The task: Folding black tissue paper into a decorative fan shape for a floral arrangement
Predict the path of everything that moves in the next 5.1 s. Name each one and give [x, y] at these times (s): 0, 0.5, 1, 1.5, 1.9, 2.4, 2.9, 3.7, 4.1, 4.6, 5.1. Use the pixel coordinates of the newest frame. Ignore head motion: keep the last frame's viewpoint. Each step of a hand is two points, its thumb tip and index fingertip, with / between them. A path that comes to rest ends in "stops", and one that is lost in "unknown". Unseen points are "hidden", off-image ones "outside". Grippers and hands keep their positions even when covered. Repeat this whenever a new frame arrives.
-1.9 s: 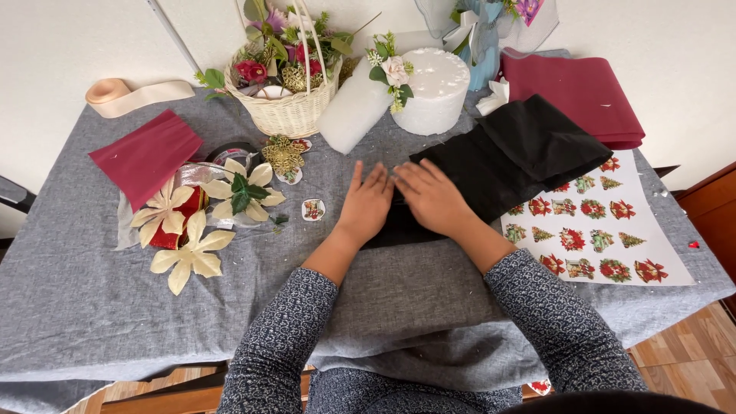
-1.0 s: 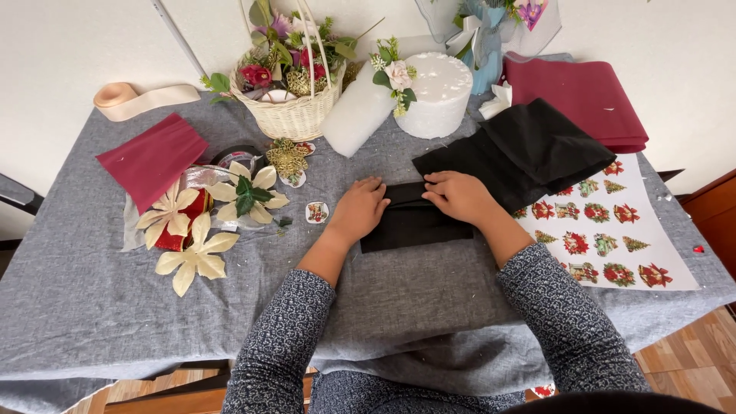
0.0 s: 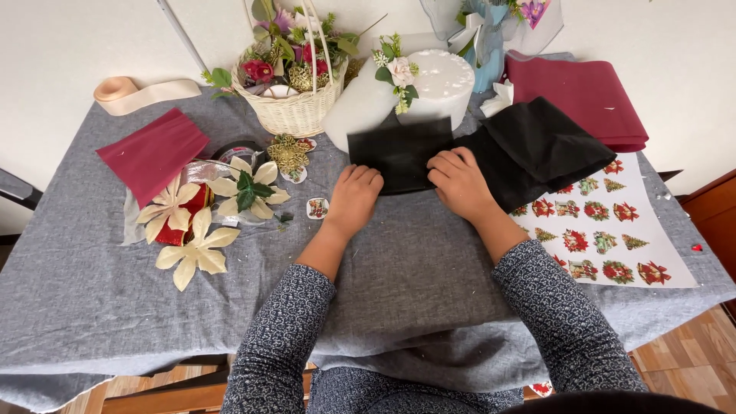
small pleated black tissue sheet: [401, 156] [403, 177] stops
left hand: [373, 185]/[378, 182] [366, 196]/[372, 193] [372, 184]/[370, 179] [374, 194]/[373, 182] [381, 200]/[393, 175] [402, 209]/[393, 179] [390, 205]/[390, 180] [396, 201]/[391, 185] [397, 203]/[392, 179] [398, 203]/[392, 180] [388, 203]/[391, 189]
right hand: [432, 174]/[434, 177] [437, 196]/[432, 188] [438, 185]/[424, 173] [445, 183]/[436, 173] [420, 193]/[396, 178] [405, 206]/[401, 175] [406, 204]/[403, 174] [401, 210]/[401, 174] [397, 213]/[395, 176] [403, 200]/[407, 169] [388, 222]/[382, 185]

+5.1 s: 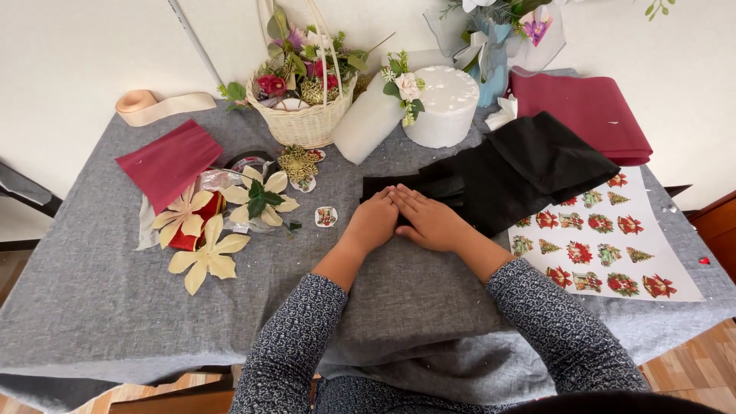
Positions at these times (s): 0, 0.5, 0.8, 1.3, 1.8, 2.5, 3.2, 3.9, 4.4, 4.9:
small pleated black tissue sheet: [412, 190] [408, 193] [406, 194] [410, 192] [409, 192] [407, 191] [411, 187] [415, 204] [417, 213] [407, 216]
left hand: [395, 213]/[398, 200] [387, 213]/[400, 197] [396, 214]/[398, 197] [398, 212]/[400, 194] [399, 213]/[400, 194] [398, 209]/[399, 195] [391, 196]/[387, 184] [387, 196]/[369, 177] [387, 212]/[389, 194] [382, 213]/[390, 204]
right hand: [395, 232]/[389, 195] [395, 235]/[400, 194] [399, 229]/[406, 190] [416, 211]/[419, 184] [417, 211]/[420, 183] [414, 212]/[404, 190] [436, 185]/[430, 173] [439, 187]/[439, 175] [439, 207]/[433, 191] [419, 216]/[411, 198]

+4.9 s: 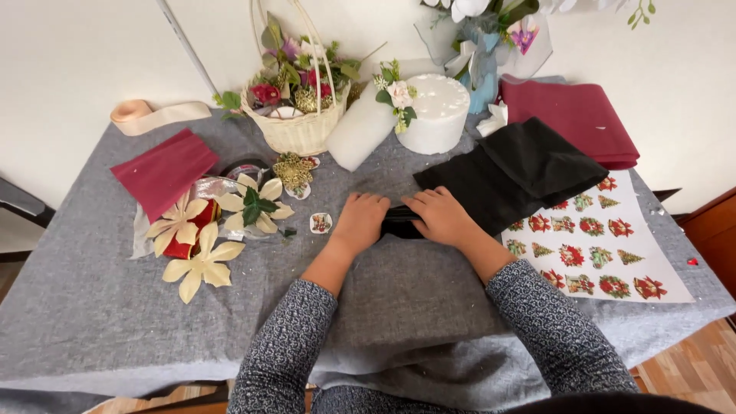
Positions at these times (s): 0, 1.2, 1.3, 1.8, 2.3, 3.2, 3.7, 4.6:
small pleated black tissue sheet: [401, 221] [411, 215] [410, 216] [408, 214] [407, 212] [404, 215] [405, 215] [412, 210]
left hand: [377, 218]/[384, 209] [381, 220]/[397, 201] [379, 219]/[394, 202] [396, 230]/[392, 206] [414, 244]/[400, 208] [412, 251]/[391, 204] [416, 256]/[386, 204] [421, 268]/[387, 205]
right hand: [413, 221]/[405, 203] [431, 218]/[415, 204] [433, 217]/[418, 204] [438, 218]/[426, 208] [388, 228]/[378, 207] [396, 237]/[412, 196] [403, 234]/[419, 197] [440, 239]/[470, 210]

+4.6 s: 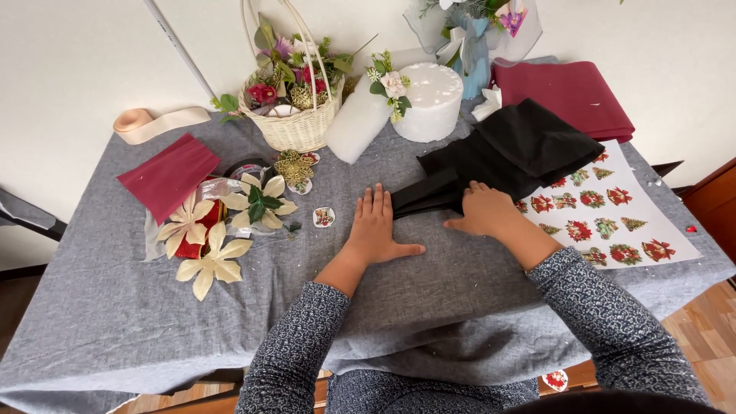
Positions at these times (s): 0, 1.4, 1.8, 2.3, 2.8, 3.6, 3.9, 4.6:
small pleated black tissue sheet: [412, 198] [391, 202] [402, 201] [402, 200] [400, 202] [402, 200] stops
left hand: [424, 253]/[387, 195] [410, 203]/[371, 178] [434, 189]/[429, 169] [408, 178]/[405, 163] [392, 185]/[376, 167] [400, 185]/[375, 169] unknown
right hand: [441, 224]/[469, 194] [380, 197]/[380, 176] [386, 202]/[388, 176] [392, 195]/[392, 173] [396, 191]/[398, 171] [399, 193]/[408, 169] [399, 193]/[410, 168] [407, 191]/[422, 166]

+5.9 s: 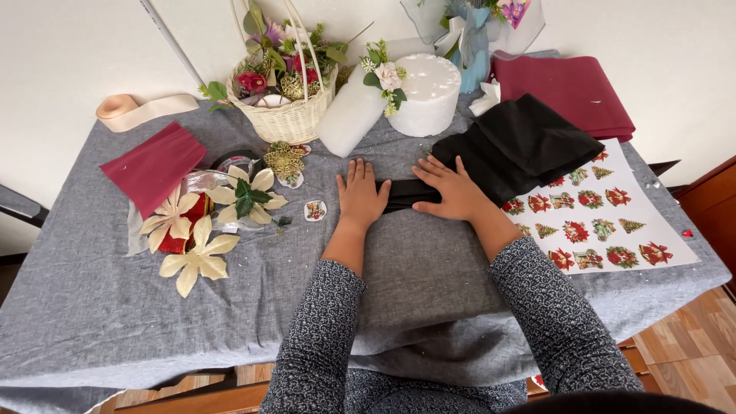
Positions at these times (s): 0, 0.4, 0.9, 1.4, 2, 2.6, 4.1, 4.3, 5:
small pleated black tissue sheet: [403, 194] [415, 194] [414, 190] [397, 166] [390, 161] [392, 161] [393, 162] [393, 163] [398, 165]
large folded black tissue paper: [517, 147] [517, 147] [516, 148] [514, 149] [526, 142] [545, 117] [526, 112] stops
left hand: [388, 179]/[368, 165] [416, 209]/[412, 179] [397, 210]/[399, 181] [380, 187]/[378, 180] [377, 183]/[372, 179] [378, 184]/[374, 180] [379, 185]/[375, 185] stops
right hand: [410, 207]/[411, 168] [429, 209]/[427, 160] [463, 175]/[465, 173] [441, 195]/[458, 164] [504, 134]/[501, 134] [493, 145]/[509, 111] [471, 156]/[478, 151] [466, 160]/[476, 155] [464, 156]/[468, 145]

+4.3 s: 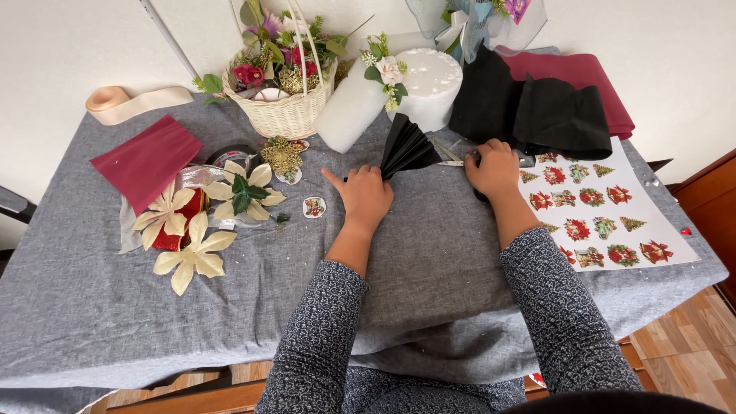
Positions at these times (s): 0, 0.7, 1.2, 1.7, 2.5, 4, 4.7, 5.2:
small pleated black tissue sheet: [394, 159] [400, 161] [389, 146] [390, 159] [379, 153] [381, 162] [381, 157] [377, 155]
thin yellowish rubber band: hidden hidden [470, 153] [434, 159] [411, 167] [404, 183] [405, 188] [409, 176]
left hand: [380, 182]/[377, 182] [386, 179]/[379, 177] [386, 163]/[390, 154] [392, 163]/[383, 157] [378, 161]/[372, 149] [390, 154]/[398, 158] [388, 155]/[397, 160] [406, 171]/[393, 156]
right hand: [467, 157]/[477, 152] [465, 153]/[469, 142] [474, 151]/[472, 142] [438, 159]/[435, 148] [417, 169]/[425, 163] [394, 191]/[391, 166] [394, 200]/[392, 176] [403, 179]/[405, 165]

